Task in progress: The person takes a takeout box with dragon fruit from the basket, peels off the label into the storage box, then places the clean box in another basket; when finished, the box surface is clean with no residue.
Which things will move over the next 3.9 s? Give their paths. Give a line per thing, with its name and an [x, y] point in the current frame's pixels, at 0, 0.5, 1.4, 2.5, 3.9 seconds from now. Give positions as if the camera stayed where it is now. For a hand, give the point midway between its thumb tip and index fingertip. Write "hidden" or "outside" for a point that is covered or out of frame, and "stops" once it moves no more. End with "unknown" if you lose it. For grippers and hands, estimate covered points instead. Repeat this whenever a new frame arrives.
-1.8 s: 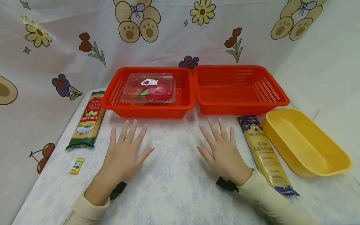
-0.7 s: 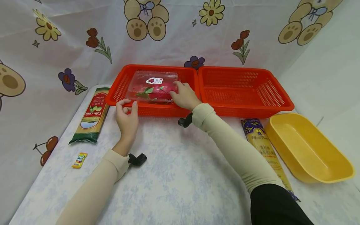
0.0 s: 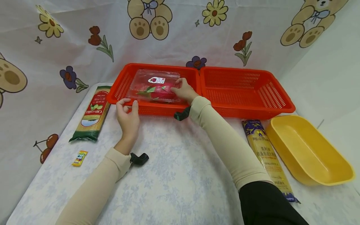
clear plastic takeout box with dragon fruit: [155, 86] [155, 86] [158, 83] [167, 72] [182, 102]
white dragon fruit label sticker: [156, 80] [157, 80] [158, 77] [169, 63] [184, 94]
right hand: [175, 85] [176, 85] [178, 76] [190, 69] [218, 104]

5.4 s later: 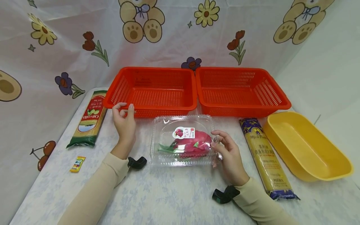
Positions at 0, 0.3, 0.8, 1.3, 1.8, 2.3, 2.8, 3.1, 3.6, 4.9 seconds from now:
left hand: [130, 103] [130, 103] [130, 103] [134, 107] [155, 128] [159, 133] [158, 134] stops
right hand: [215, 138] [215, 138] [215, 138] [214, 138] [214, 138] [214, 138] [216, 138] [221, 136] [205, 144] [189, 140]

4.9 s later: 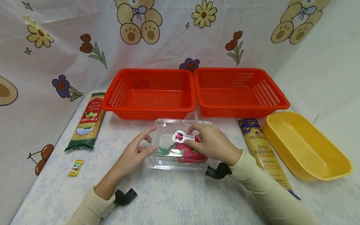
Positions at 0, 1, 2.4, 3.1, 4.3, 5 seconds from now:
white dragon fruit label sticker: [183, 137] [185, 136] [245, 130] [290, 133] [297, 151] [302, 152]
right hand: [188, 141] [190, 135] [254, 134] [299, 134] [302, 151] [304, 116]

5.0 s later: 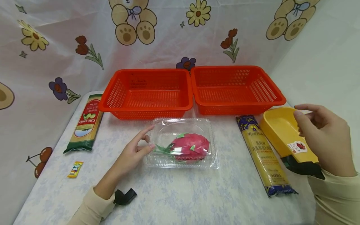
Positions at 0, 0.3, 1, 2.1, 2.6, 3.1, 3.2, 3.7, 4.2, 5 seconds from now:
clear plastic takeout box with dragon fruit: [181, 142] [181, 143] [181, 143] [181, 141] [182, 132] [186, 100] [191, 94] [205, 83] [217, 79] [227, 87]
left hand: [156, 137] [155, 137] [156, 136] [156, 136] [154, 127] [154, 93] [158, 87] [180, 71] [196, 67] [217, 75]
right hand: [299, 112] [275, 86] [276, 98] [281, 98] [280, 97] stops

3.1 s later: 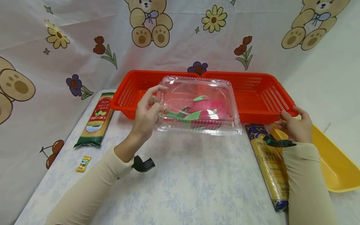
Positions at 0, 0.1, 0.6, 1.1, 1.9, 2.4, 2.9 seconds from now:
clear plastic takeout box with dragon fruit: [198, 104] [203, 99] [218, 89] [230, 86] [239, 93] [246, 95] [249, 96]
left hand: [167, 96] [171, 90] [193, 75] [209, 72] [229, 81] [236, 86] [236, 91]

